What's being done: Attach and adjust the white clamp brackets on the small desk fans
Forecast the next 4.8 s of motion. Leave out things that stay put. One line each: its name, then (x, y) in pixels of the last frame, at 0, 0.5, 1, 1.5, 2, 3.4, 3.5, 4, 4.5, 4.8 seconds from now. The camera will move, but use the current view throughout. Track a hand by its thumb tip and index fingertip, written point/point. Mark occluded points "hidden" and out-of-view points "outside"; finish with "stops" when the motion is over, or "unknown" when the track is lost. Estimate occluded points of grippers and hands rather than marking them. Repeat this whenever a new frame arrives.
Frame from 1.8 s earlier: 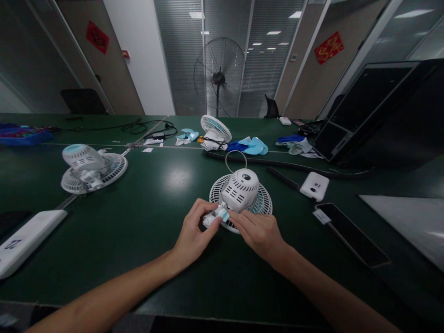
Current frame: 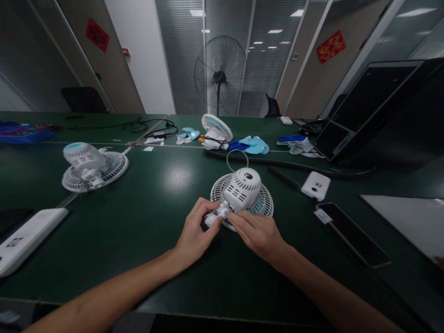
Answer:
right hand: (235, 223)/(226, 214) (232, 221)/(231, 222) (236, 224)/(226, 218) (233, 222)/(231, 219) stops

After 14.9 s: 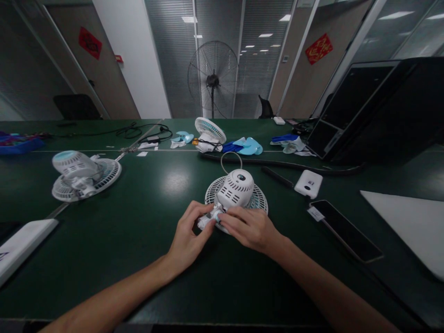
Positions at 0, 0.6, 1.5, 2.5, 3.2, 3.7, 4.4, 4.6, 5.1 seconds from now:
small white desk fan with dark-spotted motor housing: (237, 196) (237, 196) (237, 197) (154, 152) stops
small white desk fan with light blue cap: (83, 176) (83, 176) (83, 176) (83, 176) (83, 175) (83, 173) (89, 186) (114, 188) (193, 202)
small white bolt knob: hidden hidden hidden hidden hidden (92, 203) (145, 178) stops
left hand: (213, 221)/(217, 209) (213, 220)/(217, 209) (213, 222)/(217, 209) (154, 165)/(147, 154) (82, 186)/(71, 180) (92, 179)/(80, 177) (106, 185)/(100, 182) (122, 194)/(119, 191) (195, 222)/(197, 227)
right hand: (228, 223)/(222, 218) (227, 224)/(222, 219) (225, 220)/(227, 222) (233, 219)/(234, 224) (232, 221)/(234, 228) stops

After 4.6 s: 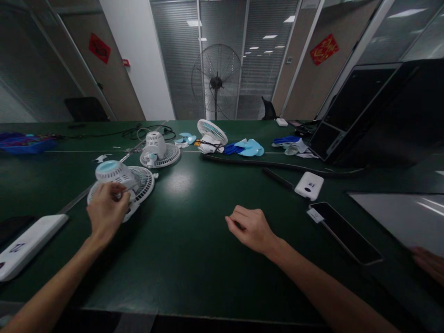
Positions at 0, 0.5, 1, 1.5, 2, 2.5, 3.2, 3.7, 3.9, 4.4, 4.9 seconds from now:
small white desk fan with light blue cap: (120, 186) (192, 199) (233, 191) stops
white forked clamp bracket: hidden (193, 242) (223, 247) (219, 247) (217, 245) (224, 243) (224, 243) (229, 249) (223, 249) (217, 225) (206, 216)
small white bolt knob: (155, 176) (155, 176) (155, 176) (186, 187) (195, 190) (201, 200) (220, 231) (255, 200) (253, 201) (252, 200) (244, 201)
left hand: (127, 192)/(124, 189) (195, 219)/(196, 224) (226, 208)/(232, 209) (182, 194)/(184, 185) (194, 194)/(197, 192) (208, 215)/(210, 201) (228, 254)/(217, 239) (226, 257)/(232, 244) (216, 258)/(237, 254) (217, 232)/(226, 219) (212, 218)/(212, 207)
right hand: (228, 219)/(232, 227) (231, 221)/(232, 229) (242, 212)/(243, 224) (215, 254)/(211, 239) (220, 240)/(214, 230) (230, 227)/(223, 222) (225, 245)/(219, 232) (250, 205)/(248, 198) (248, 206)/(245, 198) (246, 205)/(243, 196) (241, 206)/(237, 198)

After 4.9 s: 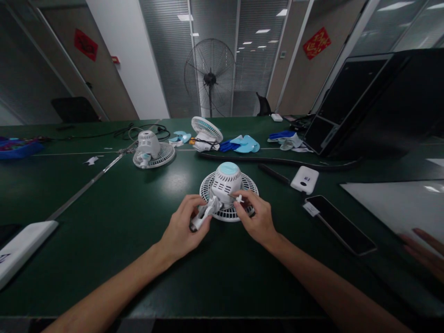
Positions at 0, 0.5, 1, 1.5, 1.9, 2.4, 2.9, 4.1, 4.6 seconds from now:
white forked clamp bracket: (202, 216) (204, 210) (210, 212) (215, 216) stops
small white bolt knob: (239, 199) (235, 205) (227, 209) (226, 208) (223, 208) stops
left hand: (207, 217)/(207, 206) (206, 213)/(205, 202) (212, 216)/(209, 204) (211, 216)/(212, 200) (211, 210)/(212, 202) (215, 218)/(212, 209) stops
right hand: (237, 203)/(233, 196) (232, 211)/(228, 198) (232, 213)/(222, 199) (228, 214)/(222, 201) (231, 213)/(220, 197) (233, 213)/(224, 205) (227, 216)/(224, 213) (227, 213)/(227, 211) (228, 217)/(223, 208)

